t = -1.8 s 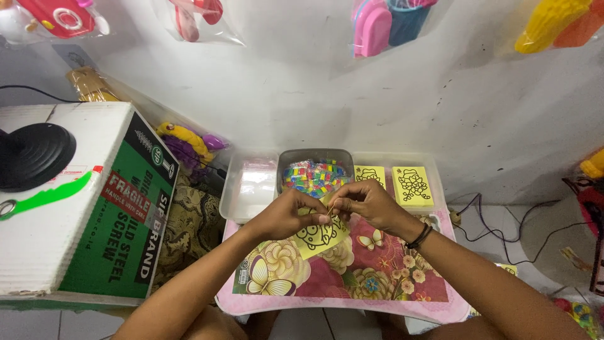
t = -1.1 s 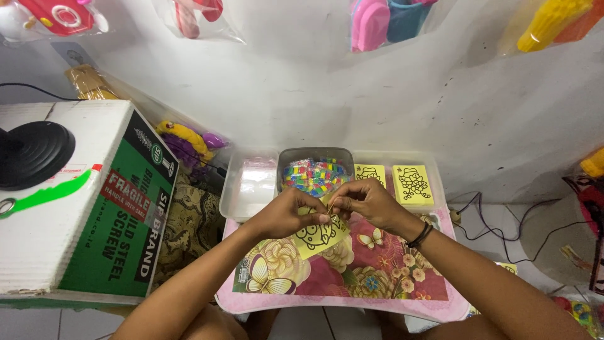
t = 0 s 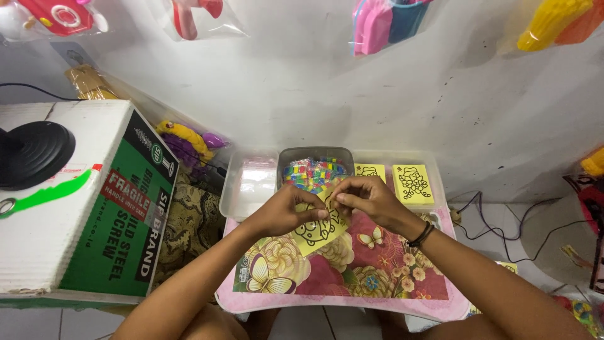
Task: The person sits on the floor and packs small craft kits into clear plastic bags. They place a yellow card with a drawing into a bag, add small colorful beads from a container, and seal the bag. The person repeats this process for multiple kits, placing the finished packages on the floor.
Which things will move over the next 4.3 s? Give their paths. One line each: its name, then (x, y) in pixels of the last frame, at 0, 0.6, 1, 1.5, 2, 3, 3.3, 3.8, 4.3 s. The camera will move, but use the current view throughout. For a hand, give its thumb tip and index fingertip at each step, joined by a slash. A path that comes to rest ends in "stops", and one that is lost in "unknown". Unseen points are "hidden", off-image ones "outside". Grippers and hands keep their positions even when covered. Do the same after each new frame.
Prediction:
clear plastic bag: (320, 222) (318, 221) (316, 229) (319, 224) (318, 225) (332, 213) (331, 214) (337, 223) (337, 220)
left hand: (324, 216)/(327, 218) (320, 221)/(323, 223) (321, 230)/(326, 231) (320, 230)/(322, 232) (322, 226)/(325, 227) (315, 220)/(321, 225) (315, 220)/(324, 225) (321, 230)/(332, 228) (324, 232)/(333, 215)
right hand: (338, 196)/(334, 199) (343, 204)/(347, 210) (334, 219)/(331, 213) (348, 192)/(349, 202) (340, 205)/(335, 207) (380, 181)/(379, 183) (368, 191)/(368, 190) (353, 217)/(351, 215) (349, 221)/(347, 216)

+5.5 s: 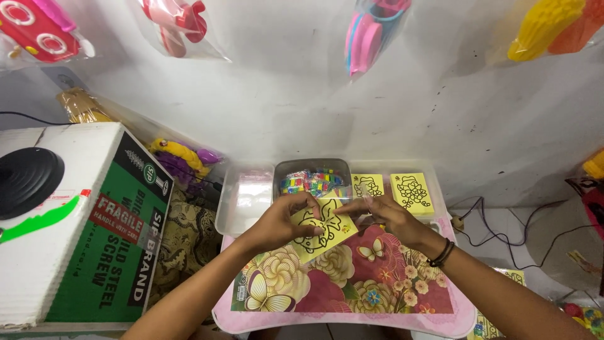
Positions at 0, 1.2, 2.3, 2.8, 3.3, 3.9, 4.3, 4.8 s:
yellow card with fish drawing: (321, 229) (312, 218) (317, 222) (320, 201) (310, 199) (279, 168) (282, 176) (284, 178)
clear plastic bag: (332, 224) (320, 210) (326, 219) (331, 200) (322, 198) (292, 163) (295, 172) (298, 174)
left hand: (320, 233)/(318, 217) (310, 225)/(315, 175) (310, 229)/(318, 178) (309, 212)/(309, 198) (302, 208)/(300, 194) (273, 181)/(267, 172) (276, 188)/(272, 176) (278, 189)/(273, 177)
right hand: (371, 194)/(341, 209) (357, 194)/(331, 207) (346, 211)/(339, 204) (351, 196)/(347, 191) (350, 185)/(345, 189) (359, 185)/(356, 173) (351, 207)/(346, 203) (373, 166)/(371, 162)

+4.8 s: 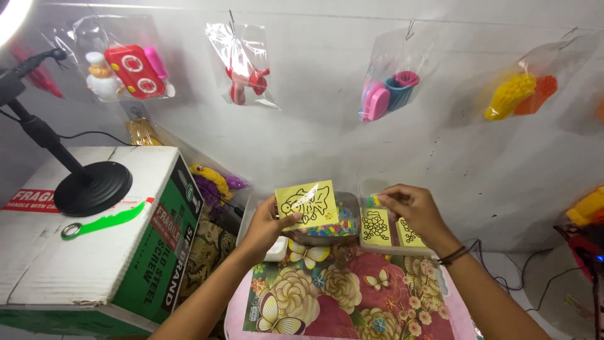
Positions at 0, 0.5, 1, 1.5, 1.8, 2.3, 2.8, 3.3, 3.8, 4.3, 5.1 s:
yellow card with fish drawing: (307, 205) (324, 204) (363, 217) (367, 233) (366, 233) (361, 228) (361, 228) (361, 227) (360, 228) (349, 219) (339, 201)
clear plastic bag: (319, 202) (336, 202) (374, 217) (379, 231) (377, 232) (373, 227) (373, 228) (373, 227) (372, 228) (361, 218) (348, 197)
small packet of colorful beads: (373, 201) (369, 195) (375, 212) (363, 225) (358, 225) (356, 222) (350, 222) (350, 221) (349, 221) (338, 213) (330, 200)
left hand: (301, 214)/(297, 204) (316, 215)/(312, 203) (351, 225)/(352, 215) (360, 240)/(358, 229) (358, 231)/(356, 228) (353, 228)/(352, 225) (350, 228)/(349, 223) (351, 227)/(351, 222) (351, 228)/(349, 223) (340, 219)/(336, 215) (333, 207)/(327, 204)
right hand: (382, 199)/(379, 196) (387, 193)/(383, 188) (391, 213)/(398, 188) (381, 228)/(386, 212) (373, 225)/(381, 211) (377, 225)/(375, 225) (365, 227)/(372, 225) (365, 235)/(377, 226) (373, 223)/(371, 212) (397, 193)/(391, 205) (369, 235)/(358, 204)

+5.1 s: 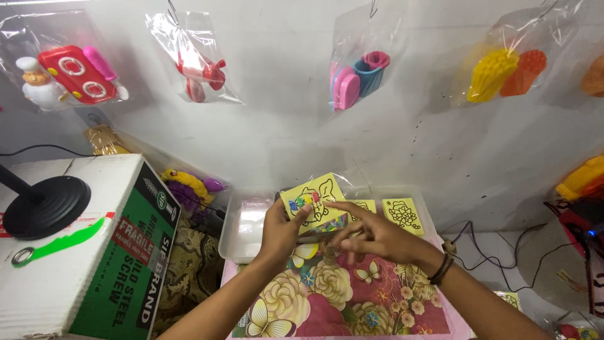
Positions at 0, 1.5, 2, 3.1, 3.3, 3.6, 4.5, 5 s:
yellow card with fish drawing: (314, 201) (336, 227) (335, 232) (336, 233) (336, 233) (337, 234) (331, 231) (340, 242)
clear plastic bag: (324, 196) (336, 214) (335, 220) (334, 221) (335, 221) (336, 221) (331, 231) (340, 243)
small packet of colorful beads: (305, 201) (340, 241) (338, 245) (340, 245) (340, 246) (342, 246) (333, 240) (347, 254)
left hand: (307, 208)/(303, 205) (326, 233)/(323, 205) (328, 233)/(325, 207) (325, 234)/(322, 212) (326, 234)/(323, 214) (317, 216)/(306, 187) (311, 214)/(310, 217) (321, 237)/(316, 235)
right hand: (344, 238)/(333, 204) (359, 220)/(357, 167) (355, 223)/(355, 171) (361, 223)/(354, 177) (358, 229)/(352, 179) (359, 224)/(348, 192) (354, 218)/(348, 215) (356, 215)/(349, 216)

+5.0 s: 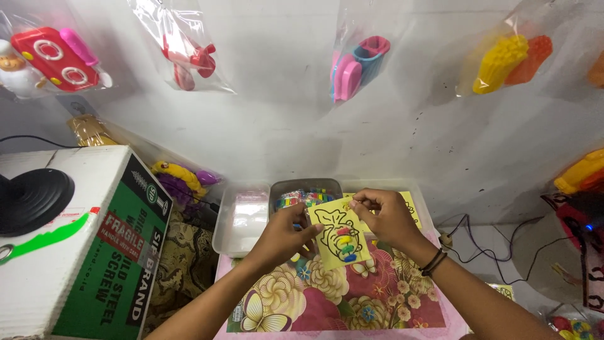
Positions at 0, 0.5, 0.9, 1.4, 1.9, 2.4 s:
yellow card with fish drawing: (339, 232) (336, 228) (338, 226) (344, 221) (406, 202) (471, 273)
clear plastic bag: (339, 233) (336, 230) (338, 228) (344, 223) (405, 204) (470, 274)
small packet of colorful beads: (345, 245) (342, 241) (343, 239) (349, 233) (412, 214) (476, 286)
left hand: (320, 227)/(315, 225) (319, 221)/(310, 225) (320, 220)/(310, 224) (319, 222)/(316, 224) (307, 272)/(309, 268) (289, 267)/(292, 266)
right hand: (356, 206)/(348, 207) (351, 213)/(344, 205) (354, 210)/(349, 202) (354, 209)/(366, 220) (420, 192)/(424, 200) (484, 277)/(484, 287)

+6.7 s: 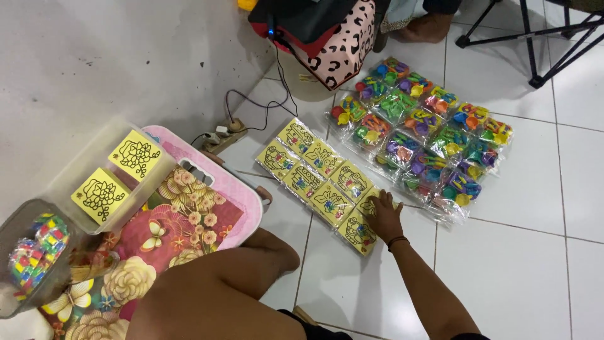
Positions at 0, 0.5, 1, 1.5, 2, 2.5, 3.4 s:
yellow card with fish drawing: (379, 205) (383, 202) (382, 230) hidden hidden hidden hidden
clear plastic bag: (379, 205) (383, 202) (382, 230) hidden hidden hidden hidden
clear plastic bag: hidden hidden hidden hidden (44, 283) (36, 282) outside
right hand: (369, 215)/(369, 201) (372, 207)/(371, 201) (216, 186)/(207, 173) (21, 324)/(25, 319) (130, 272)/(134, 269) (118, 272)/(120, 268) outside

